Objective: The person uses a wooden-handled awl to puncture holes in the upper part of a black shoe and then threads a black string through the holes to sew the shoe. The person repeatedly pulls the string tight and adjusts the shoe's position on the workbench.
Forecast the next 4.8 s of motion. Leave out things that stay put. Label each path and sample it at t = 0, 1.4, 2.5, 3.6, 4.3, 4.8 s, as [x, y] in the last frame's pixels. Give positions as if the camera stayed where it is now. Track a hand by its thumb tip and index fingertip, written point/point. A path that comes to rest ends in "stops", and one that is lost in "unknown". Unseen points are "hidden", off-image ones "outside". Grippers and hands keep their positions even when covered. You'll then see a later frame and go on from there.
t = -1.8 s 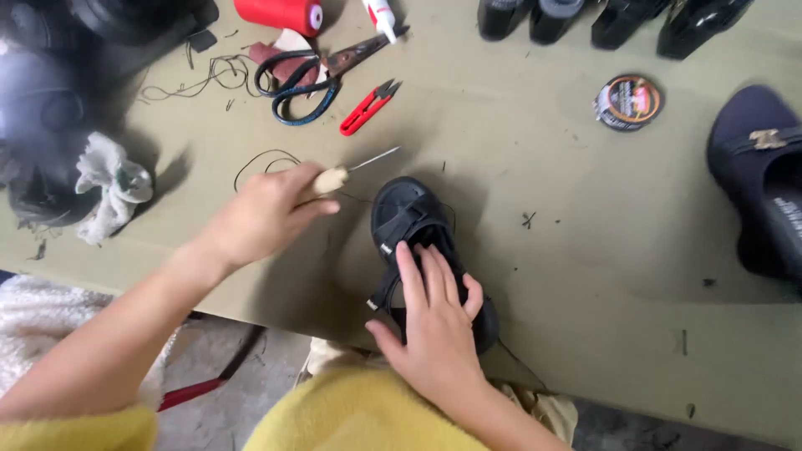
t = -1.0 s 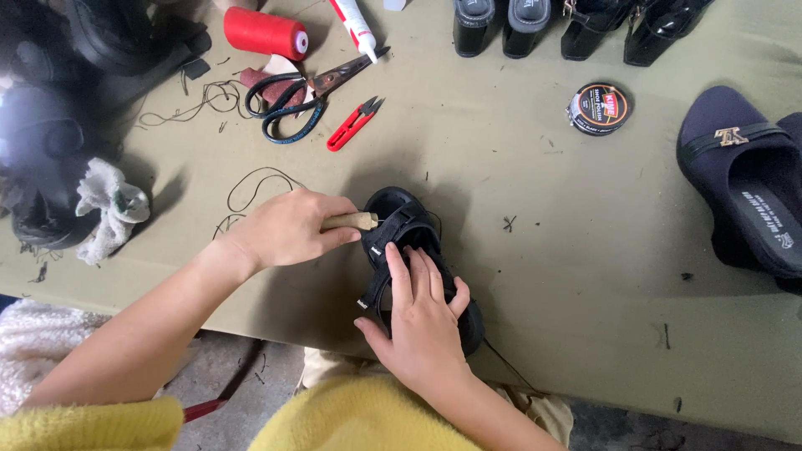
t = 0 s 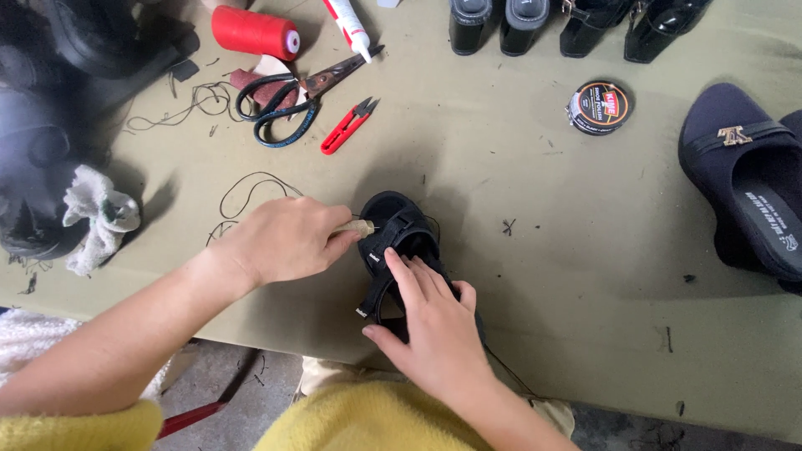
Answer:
black strappy sandal: [411, 263] [421, 231] [414, 242] [410, 250] [443, 209] [417, 266]
wooden-handled awl: [358, 228] [362, 241] [370, 240] [375, 236] [341, 252] [355, 256]
left hand: [358, 233]/[326, 238] [356, 252]/[334, 245] [364, 251]/[341, 247] [372, 243]/[351, 247] [338, 257]/[325, 259] [353, 263]/[350, 253]
right hand: [368, 328]/[390, 253] [414, 270]/[402, 257] [414, 281]/[404, 284] [413, 292]/[404, 296] [468, 241]/[467, 236] [418, 280]/[409, 237]

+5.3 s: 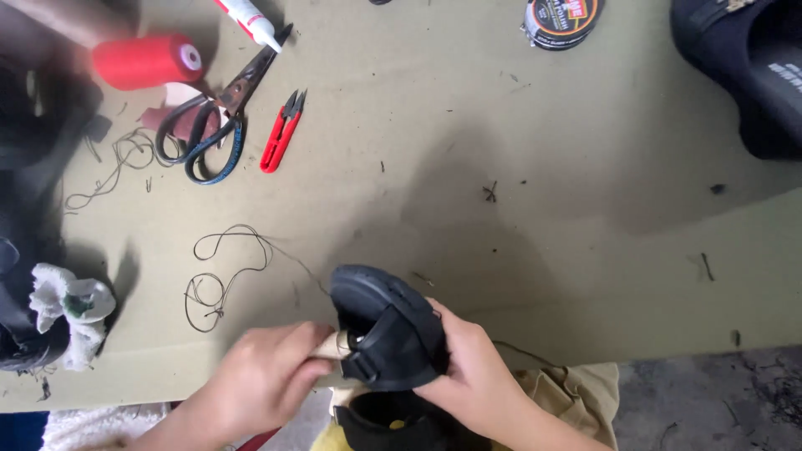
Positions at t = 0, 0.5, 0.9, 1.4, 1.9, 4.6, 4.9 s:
black strappy sandal: [392, 357] [391, 388] [391, 388] [404, 338] [398, 288] [407, 241] [386, 279]
wooden-handled awl: [333, 346] [333, 378] [330, 377] [343, 307] [337, 324] [326, 374] [345, 285]
left hand: [328, 362]/[326, 350] [320, 376]/[323, 397] [317, 372]/[319, 407] [338, 334]/[317, 322] [337, 335]/[308, 347] [333, 366]/[314, 385] [352, 289]/[338, 306]
right hand: [392, 367]/[387, 319] [373, 412]/[404, 288] [375, 417]/[400, 290] [413, 314]/[421, 268] [428, 307]/[426, 263] [435, 261]/[427, 245] [450, 252]/[441, 224]

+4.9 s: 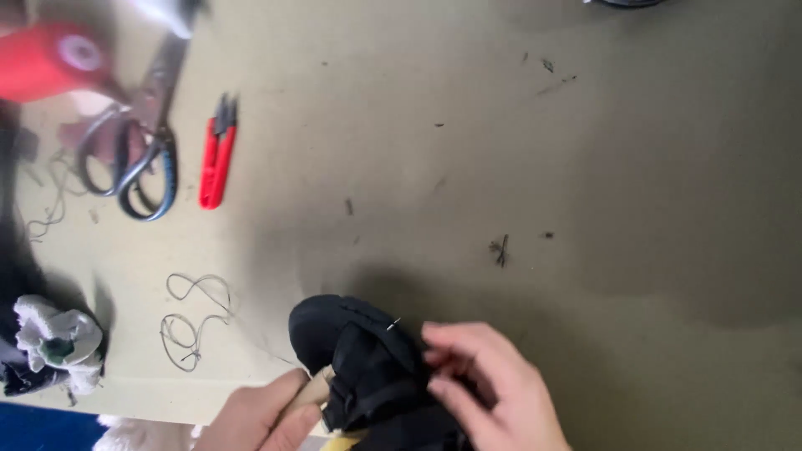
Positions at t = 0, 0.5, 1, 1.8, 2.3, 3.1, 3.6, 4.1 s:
black strappy sandal: [366, 373] [391, 374] [381, 379] [379, 382] [376, 388] [389, 402] [390, 402] [396, 393]
wooden-handled awl: [313, 391] [310, 355] [306, 351] [307, 359] [307, 365] [305, 368] [308, 371] [312, 364]
black sewing thread: [197, 313] [201, 336] [190, 364] [188, 358] [183, 363] [179, 371] [183, 365] [185, 362]
left hand: [319, 407]/[308, 414] [305, 375]/[306, 380] [301, 365]/[312, 377] [296, 377]/[322, 383] [298, 384]/[318, 390] [297, 384]/[316, 397] [299, 386]/[316, 399] [302, 380]/[322, 393]
right hand: [435, 381]/[425, 337] [385, 367]/[377, 362] [345, 371]/[337, 386] [344, 400]/[332, 416] [343, 409]/[329, 430] [311, 418]/[326, 446] [313, 419]/[333, 428] [307, 407]/[318, 380]

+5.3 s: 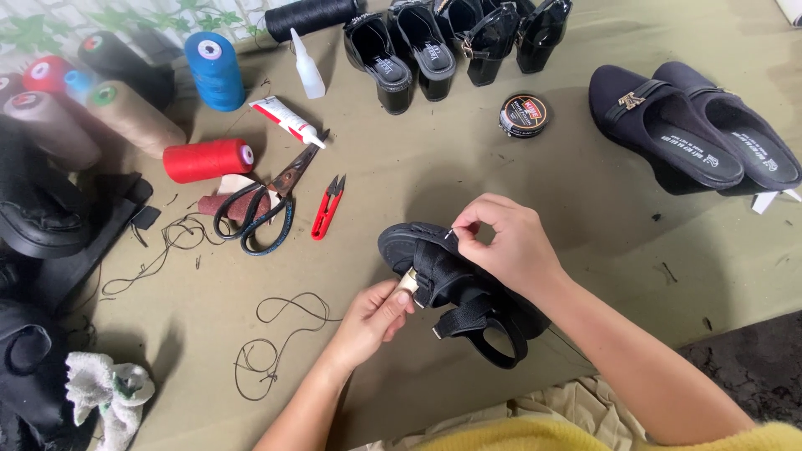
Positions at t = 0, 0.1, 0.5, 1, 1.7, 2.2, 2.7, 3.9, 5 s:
black sewing thread: [282, 333] [281, 333] [278, 338] [277, 338] [280, 336] [279, 340] [278, 340] [271, 347] [272, 344]
left hand: [403, 293]/[411, 312] [403, 293]/[411, 312] [405, 295]/[411, 313] [405, 296]/[413, 313] [409, 294]/[400, 308] [409, 301]/[400, 319] [409, 297]/[398, 307] stops
right hand: [465, 227]/[463, 236] [465, 227]/[464, 236] [464, 226]/[467, 232] [459, 214]/[448, 221] [444, 256]/[432, 246] [440, 262]/[458, 274] [494, 232]/[490, 245] [539, 87]/[525, 118] [460, 227]/[453, 221]

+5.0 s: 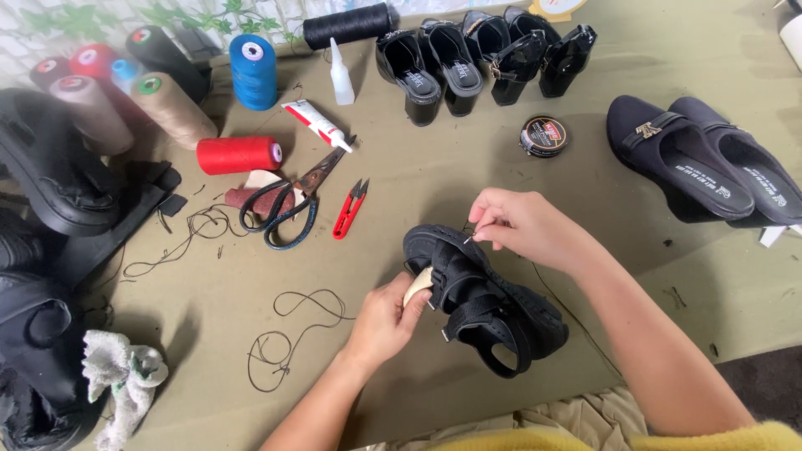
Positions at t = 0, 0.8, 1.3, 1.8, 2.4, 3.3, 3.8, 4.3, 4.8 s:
black strappy sandal: [480, 296] [480, 295] [445, 256] [446, 251] [446, 251] [448, 254] stops
wooden-handled awl: [420, 283] [420, 283] [407, 264] [405, 261] [403, 267] [403, 279] [404, 285] stops
left hand: [426, 293]/[413, 303] [426, 293]/[413, 303] [405, 271]/[414, 285] [403, 269]/[411, 283] [392, 265]/[409, 290] [390, 283]/[410, 302] [389, 288]/[410, 305] [385, 291]/[405, 309] [387, 295]/[405, 311]
right hand: [483, 233]/[476, 226] [485, 241]/[481, 241] [460, 254]/[452, 221] [451, 240]/[453, 225] [450, 239]/[449, 223] [449, 243]/[446, 228] stops

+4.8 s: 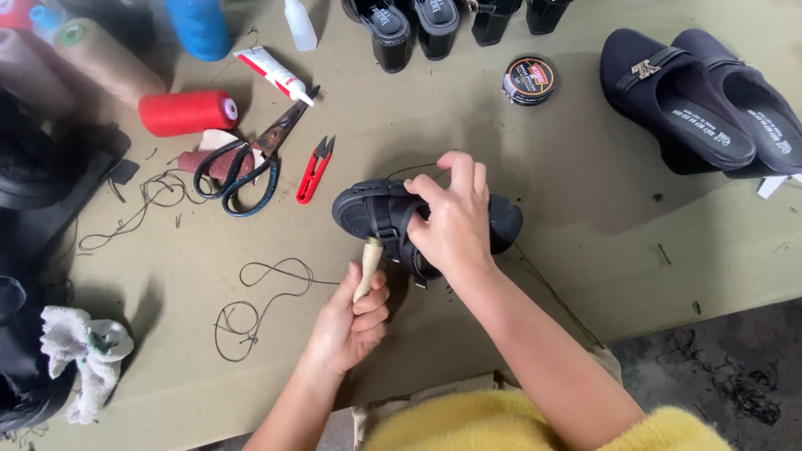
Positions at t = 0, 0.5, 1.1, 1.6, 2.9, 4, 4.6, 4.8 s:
black strappy sandal: [416, 225] [414, 224] [417, 223] [416, 222] [417, 220] [441, 231] [483, 233] [494, 241]
wooden-handled awl: [371, 259] [370, 259] [369, 258] [366, 259] [364, 281] [380, 311] [425, 311] [436, 315]
left hand: [354, 265]/[375, 282] [363, 270]/[374, 289] [360, 269]/[372, 291] [373, 276]/[359, 289] [356, 299]/[371, 318] [379, 332]/[371, 354] [428, 333]/[412, 342] [438, 340]/[418, 347]
right hand: [419, 205]/[413, 192] [426, 216]/[410, 194] [426, 214]/[413, 191] [429, 212]/[414, 191] [429, 209]/[414, 188] [470, 219]/[452, 186] [507, 205]/[505, 184] [513, 211]/[517, 188]

